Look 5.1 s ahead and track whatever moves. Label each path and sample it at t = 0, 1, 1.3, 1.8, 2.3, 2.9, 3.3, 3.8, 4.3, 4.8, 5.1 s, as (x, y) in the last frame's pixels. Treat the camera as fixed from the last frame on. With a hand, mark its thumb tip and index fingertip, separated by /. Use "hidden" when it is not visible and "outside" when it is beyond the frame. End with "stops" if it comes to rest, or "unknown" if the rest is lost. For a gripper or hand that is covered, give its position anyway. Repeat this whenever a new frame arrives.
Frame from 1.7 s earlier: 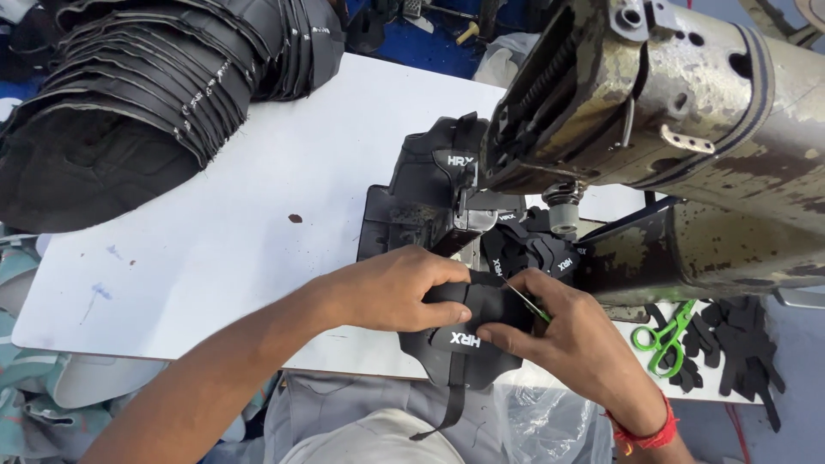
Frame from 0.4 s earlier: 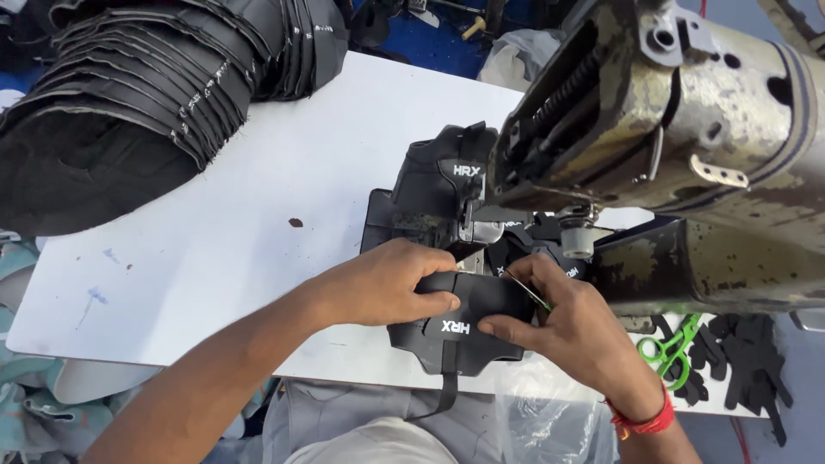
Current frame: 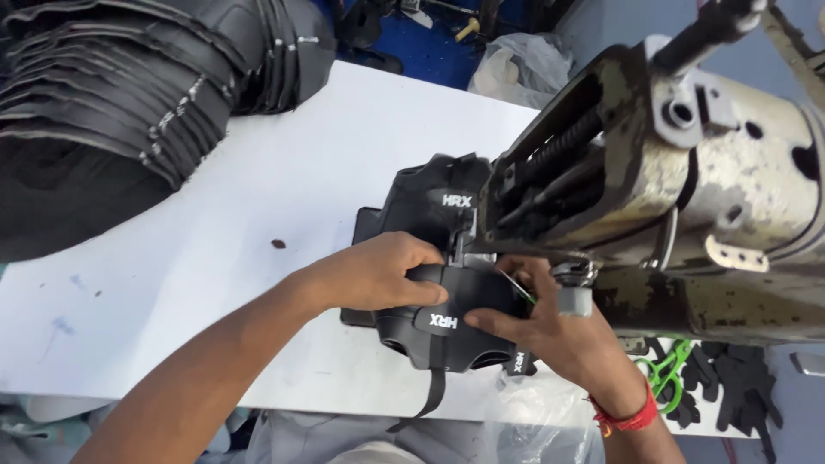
black HRX shoe upper: (449, 320) (446, 296) (443, 289) (458, 295) (457, 291) (449, 278) (454, 268) (450, 256) (436, 258) (447, 297) (447, 297)
black HRX shoe upper: (438, 200) (438, 200) (438, 200) (438, 200) (438, 200) (438, 200) (438, 200) (438, 200) (438, 200) (377, 231) (381, 222)
small green thread snips: (522, 291) hidden hidden hidden hidden (526, 287) hidden hidden hidden hidden (541, 327)
left hand: (443, 300)/(434, 292) (436, 280)/(435, 264) (434, 273)/(437, 258) (465, 307)/(442, 259) (448, 292)/(427, 239) (446, 253)/(455, 203) (446, 255)/(440, 212) (446, 240)/(421, 208) (406, 182)/(396, 195) (392, 286)/(385, 317) (373, 275)/(346, 258)
right hand: (473, 319)/(503, 267) (488, 305)/(498, 276) (474, 292)/(483, 276) (475, 291)/(483, 282) (498, 299)/(499, 298) (490, 288)/(507, 274) (519, 263)/(492, 243) (515, 246)/(508, 224) (520, 245)/(525, 227) (583, 282)/(570, 278) (519, 329)/(538, 313)

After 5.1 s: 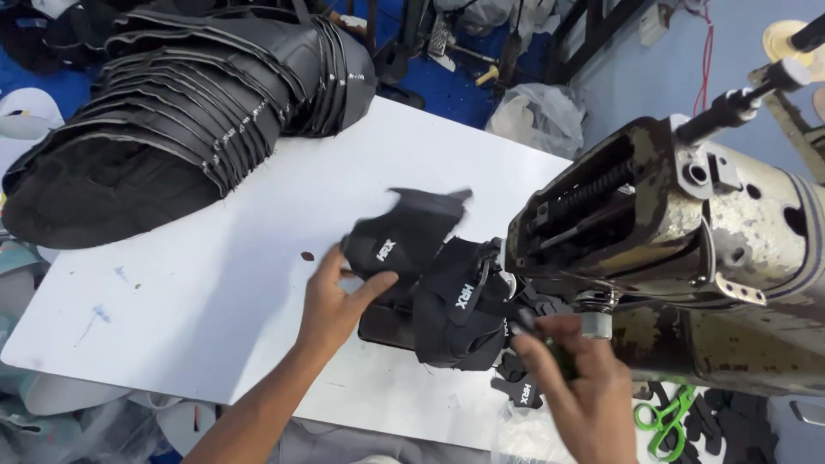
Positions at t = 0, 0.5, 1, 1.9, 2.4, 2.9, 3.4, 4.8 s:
black HRX shoe upper: (459, 309) (442, 313) (440, 313) (465, 310) (463, 311) (462, 313) (464, 313) (468, 309)
black HRX shoe upper: (402, 235) (392, 233) (402, 201) hidden hidden hidden hidden hidden
small green thread snips: (548, 342) hidden hidden (519, 347) (523, 315) (525, 323) (540, 322) (542, 307)
left hand: (396, 280)/(371, 263) (382, 279)/(371, 274) (402, 258)/(394, 245) (463, 324)/(465, 275) (460, 277)/(456, 281) (464, 276)/(455, 288) (463, 305)/(460, 284) (469, 298)/(461, 284)
right hand: (528, 342)/(546, 329) (427, 293)/(473, 290) (423, 280)/(461, 272) (487, 359)/(496, 321) (484, 314)/(488, 312) (478, 316)/(498, 312) (513, 301)/(518, 308) (507, 295)/(507, 304)

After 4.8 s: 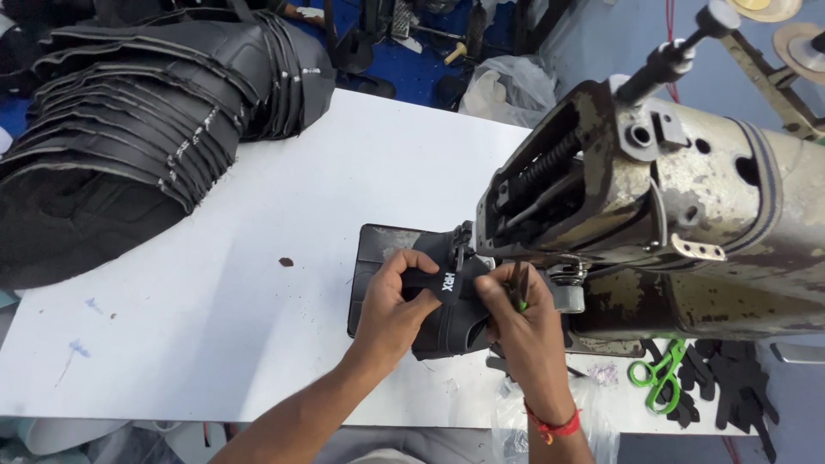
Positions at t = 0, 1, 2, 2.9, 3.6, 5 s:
black HRX shoe upper: (451, 296) (447, 292) (438, 286) (438, 280) (437, 272) (439, 245)
small green thread snips: (520, 286) (530, 341) (512, 287) (520, 284) (515, 277) (480, 345)
left hand: (446, 287)/(437, 274) (431, 290)/(433, 270) (441, 278)/(444, 271) (439, 280)/(437, 277) (440, 268)/(440, 261) (447, 263)/(439, 230)
right hand: (483, 279)/(486, 287) (529, 267)/(511, 263) (467, 285)/(478, 259) (480, 276)/(481, 260) (476, 263)/(477, 269) (452, 313)/(464, 289)

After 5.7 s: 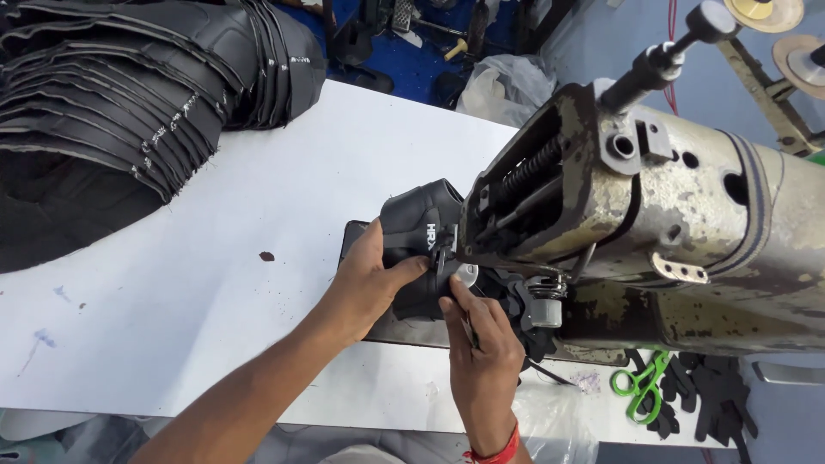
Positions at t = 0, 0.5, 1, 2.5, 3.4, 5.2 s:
black HRX shoe upper: (423, 247) (427, 246) (407, 274) (437, 272) (441, 252) (433, 275)
small green thread snips: (469, 333) (458, 344) (469, 344) (488, 311) (476, 322) (604, 376)
left hand: (428, 262)/(424, 219) (431, 250)/(425, 228) (458, 385)/(457, 329) (430, 271)/(429, 223) (461, 228)/(484, 209) (129, 366)/(80, 339)
right hand: (446, 303)/(456, 277) (437, 310)/(451, 278) (459, 332)/(462, 290) (483, 292)/(475, 267) (488, 312)/(483, 277) (571, 366)/(558, 360)

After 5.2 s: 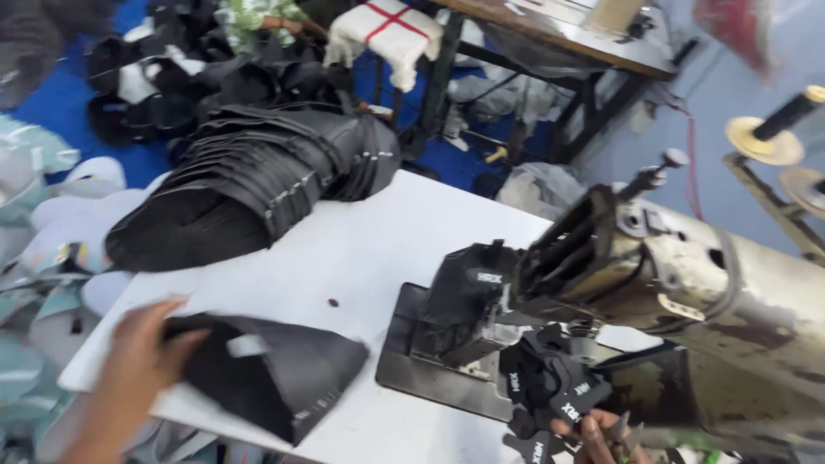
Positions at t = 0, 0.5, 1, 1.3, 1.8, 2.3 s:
black shoe upper: (264, 371) (348, 368) (485, 434) (484, 420) (505, 419) (505, 413)
small green thread snips: (619, 436) (621, 439) (623, 443) (607, 423) outside (556, 451)
black HRX logo patch: (576, 402) (582, 417) (591, 440) (563, 417) (499, 450) (497, 428)
left hand: (203, 344)/(174, 313) (390, 427)/(388, 404) (455, 424)/(470, 398) (480, 436)/(464, 383) (498, 419)/(490, 381) (501, 407)/(494, 388)

